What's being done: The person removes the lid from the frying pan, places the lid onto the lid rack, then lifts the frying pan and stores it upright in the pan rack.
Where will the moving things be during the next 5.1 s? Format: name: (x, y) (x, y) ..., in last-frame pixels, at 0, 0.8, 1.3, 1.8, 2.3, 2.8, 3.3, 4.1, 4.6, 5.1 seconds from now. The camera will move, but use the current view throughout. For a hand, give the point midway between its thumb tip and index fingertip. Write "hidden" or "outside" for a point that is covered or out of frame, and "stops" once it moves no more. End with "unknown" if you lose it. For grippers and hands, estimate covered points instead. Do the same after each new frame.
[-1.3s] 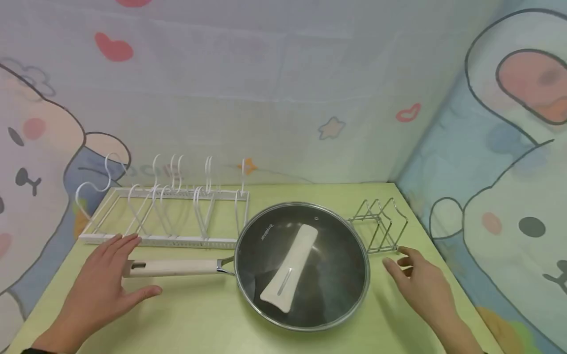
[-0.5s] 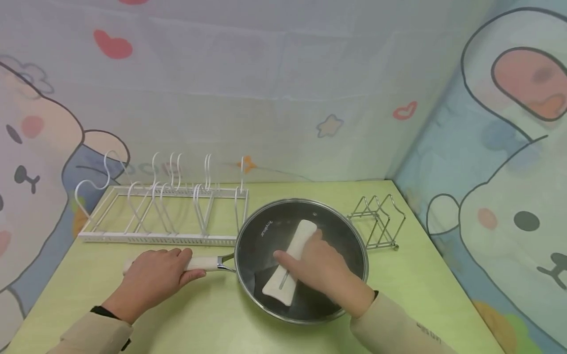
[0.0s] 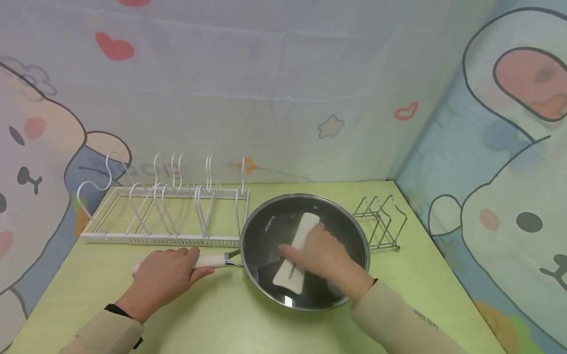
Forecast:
glass lid with white handle: (305, 252) (307, 246) (306, 247) (307, 247) (307, 247) (306, 247) (304, 246) (301, 241) (305, 237) (314, 230)
right hand: (297, 237) (310, 231) (307, 226) (309, 229) (310, 229) (310, 228) (309, 226) (307, 223) (311, 221) (320, 221)

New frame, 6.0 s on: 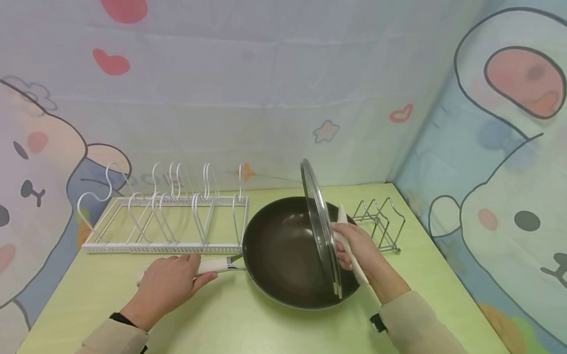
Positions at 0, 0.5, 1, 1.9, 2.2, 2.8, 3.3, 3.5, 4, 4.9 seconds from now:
glass lid with white handle: (322, 229) (327, 228) (332, 227) (336, 226) (338, 227) (339, 229) (343, 228) (345, 228) (347, 226) (374, 210)
left hand: (204, 269) (205, 269) (205, 268) (205, 268) (205, 269) (205, 268) (204, 269) (205, 268) (214, 261) (246, 261)
right hand: (326, 226) (332, 227) (332, 224) (332, 225) (333, 225) (333, 227) (335, 226) (336, 226) (339, 224) (361, 210)

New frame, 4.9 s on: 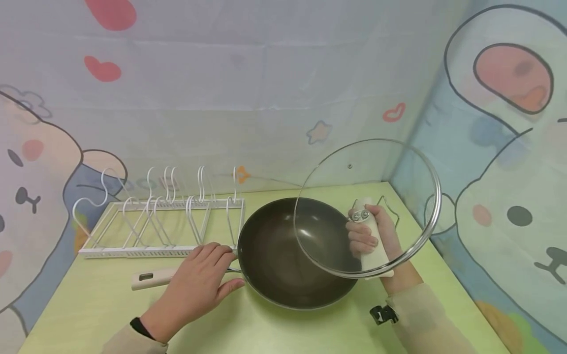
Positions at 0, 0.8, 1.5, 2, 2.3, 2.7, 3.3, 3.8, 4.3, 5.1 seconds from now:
glass lid with white handle: (367, 208) (399, 188) (425, 174) (436, 168) (440, 166) (431, 168) (419, 172) (408, 178) (400, 184) (388, 196)
left hand: (241, 262) (281, 267) (326, 254) (351, 246) (357, 241) (360, 237) (363, 232) stops
right hand: (354, 209) (380, 192) (401, 179) (410, 175) (414, 174) (410, 175) (402, 180) (394, 185) (390, 190) (380, 199)

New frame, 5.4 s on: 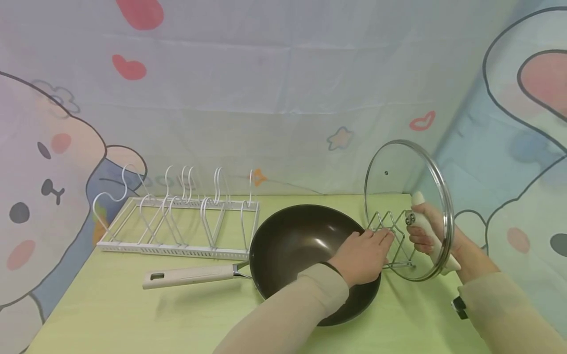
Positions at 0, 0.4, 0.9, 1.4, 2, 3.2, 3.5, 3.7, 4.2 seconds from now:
left hand: (383, 243) (382, 243) (382, 243) (381, 244) (383, 246) (385, 246) (383, 246) (381, 247) (355, 250)
right hand: (402, 212) (400, 212) (399, 213) (399, 213) (404, 212) (452, 174) (460, 160) (456, 153) (410, 160)

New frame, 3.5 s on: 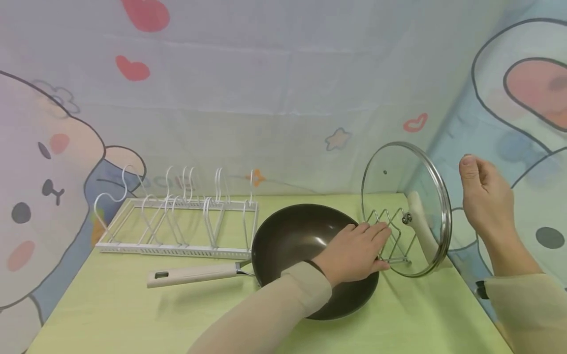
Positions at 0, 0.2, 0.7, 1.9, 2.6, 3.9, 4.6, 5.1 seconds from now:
dark frying pan with white handle: (315, 260) (315, 260) (315, 260) (315, 260) (315, 261) (315, 253) (315, 243) (315, 241)
left hand: (381, 243) (379, 243) (354, 246) (219, 267) (216, 267) (216, 275) (220, 280) (223, 280)
right hand: (453, 160) (449, 153) (407, 159) (323, 302) (329, 314) (331, 300) (338, 288) (339, 283)

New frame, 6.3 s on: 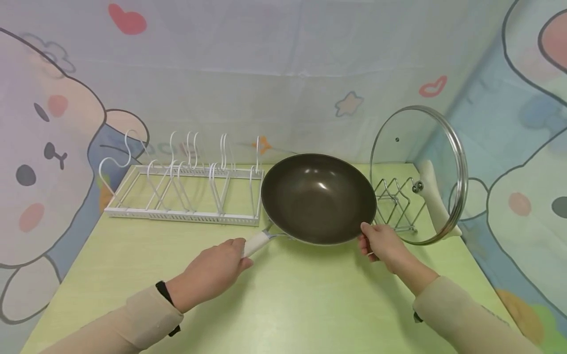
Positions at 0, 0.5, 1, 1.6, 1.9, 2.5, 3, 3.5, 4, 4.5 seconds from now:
dark frying pan with white handle: (318, 199) (317, 195) (314, 190) (310, 187) stops
left hand: (246, 255) (253, 258) (263, 256) (283, 259) (294, 258) (324, 270) (327, 268) (327, 254) (324, 238) (323, 234)
right hand: (353, 229) (355, 221) (355, 212) (354, 203) (355, 200) (357, 190) (356, 190) (355, 191) (354, 197) (346, 222)

